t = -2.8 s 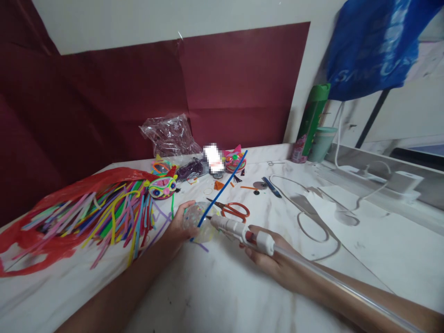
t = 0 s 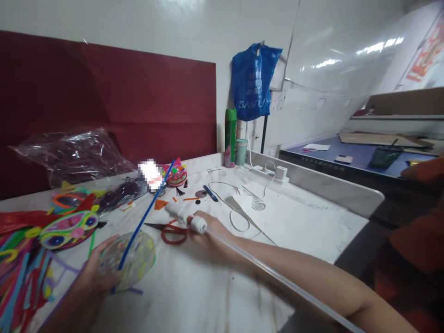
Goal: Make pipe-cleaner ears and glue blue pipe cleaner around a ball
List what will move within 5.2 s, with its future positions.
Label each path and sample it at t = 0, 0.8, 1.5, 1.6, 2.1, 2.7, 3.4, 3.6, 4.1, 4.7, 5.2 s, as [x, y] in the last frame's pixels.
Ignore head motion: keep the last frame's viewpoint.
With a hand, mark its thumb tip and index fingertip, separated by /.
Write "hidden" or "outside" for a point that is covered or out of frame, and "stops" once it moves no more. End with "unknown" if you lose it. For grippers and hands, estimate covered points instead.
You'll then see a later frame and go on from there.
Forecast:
white hot glue gun: [186, 218] [205, 213] stops
clear plastic ball: hidden [131, 266] [131, 269] [130, 269] [130, 273] [128, 276] [129, 276] [129, 277] [126, 280] [126, 282] [125, 285]
blue pipe cleaner: hidden [164, 217] [184, 234] [184, 233] [178, 231] [177, 236] [179, 242] [181, 242] [164, 258] stops
right hand: [193, 233]/[193, 229] [176, 232]/[166, 222] [151, 256]/[152, 260] [150, 256]/[152, 259] [151, 258]/[151, 260] [147, 269]/[147, 269] [147, 269]/[149, 270] [146, 273]/[147, 273] [151, 270]/[151, 273] stops

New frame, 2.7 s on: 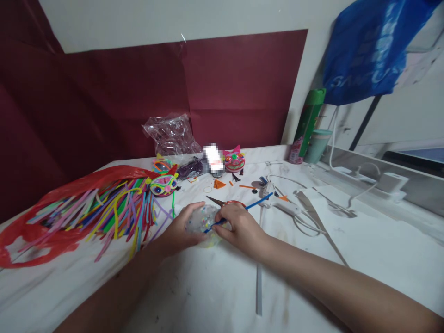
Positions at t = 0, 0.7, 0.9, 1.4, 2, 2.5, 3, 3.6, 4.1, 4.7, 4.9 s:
blue pipe cleaner: [243, 209] [244, 214] [246, 215] [230, 222] stops

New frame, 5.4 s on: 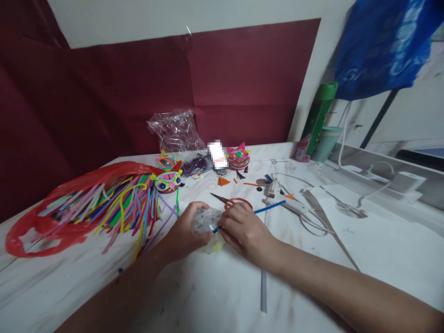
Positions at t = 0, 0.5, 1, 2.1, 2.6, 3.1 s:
blue pipe cleaner: [254, 212] [259, 221] [255, 217] [220, 227] [237, 203] [230, 205]
right hand: [220, 228]/[217, 230] [222, 228]/[222, 234] [225, 225]/[225, 233] [221, 225]/[221, 230] [224, 226]/[221, 234] [227, 220]/[227, 227]

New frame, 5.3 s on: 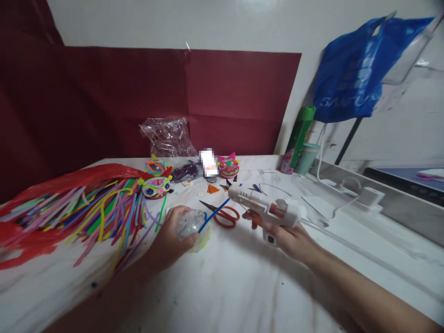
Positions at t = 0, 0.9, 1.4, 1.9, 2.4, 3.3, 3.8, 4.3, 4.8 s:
white hot glue gun: [267, 209] [247, 233] [247, 244] [249, 241] [248, 241] [248, 237] [247, 241] [248, 237] [247, 236]
blue pipe cleaner: [213, 215] [212, 202] [226, 209] [228, 211] [224, 214] stops
right hand: [260, 221]/[248, 218] [249, 248]/[239, 250] [253, 258]/[251, 266] [256, 256]/[255, 265] [257, 256]/[252, 264] [257, 252]/[253, 262] [257, 255]/[252, 263] [258, 252]/[253, 260] [257, 250]/[253, 259]

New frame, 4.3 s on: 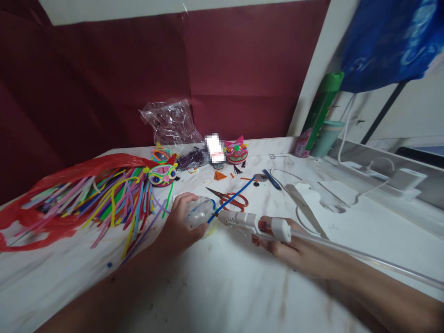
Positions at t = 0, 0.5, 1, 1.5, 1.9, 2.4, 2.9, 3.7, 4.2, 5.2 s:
white hot glue gun: [256, 225] [256, 224] [255, 223] [256, 225] [256, 220] [256, 220] [255, 225] [256, 221] [268, 190] [263, 196]
blue pipe cleaner: [231, 199] [231, 199] [232, 199] [232, 199] [232, 199] [231, 199] [232, 199] [232, 197] [232, 201] [231, 212]
right hand: [267, 240]/[262, 248] [266, 237]/[262, 247] [265, 237]/[262, 246] [264, 239]/[262, 249] [265, 236]/[265, 247] [264, 235]/[264, 246] [266, 239]/[263, 250] [265, 236]/[262, 245] [274, 201]/[274, 200] [220, 215]/[222, 218]

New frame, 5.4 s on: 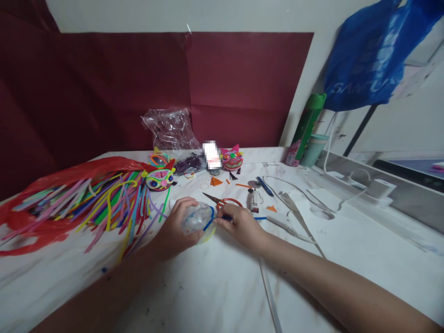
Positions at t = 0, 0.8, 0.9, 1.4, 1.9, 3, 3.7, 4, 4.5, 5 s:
blue pipe cleaner: [227, 217] [216, 216] [216, 217] [221, 221] [220, 225] [215, 221] [206, 224] [204, 226] [204, 224] [205, 220]
left hand: [197, 229]/[199, 206] [201, 230]/[202, 207] [201, 227]/[203, 207] [198, 227]/[198, 203] [200, 229]/[199, 206] [202, 230]/[202, 208] [193, 209]/[192, 215] [188, 204]/[187, 217] [186, 204]/[191, 211] [193, 224]/[195, 209]
right hand: [215, 220]/[218, 221] [215, 224]/[221, 225] [215, 225]/[221, 226] [214, 223]/[217, 226] [210, 229]/[216, 231] [208, 229]/[218, 232] [210, 219]/[221, 225] [209, 221]/[221, 227] [211, 218]/[222, 226] [212, 215]/[221, 225]

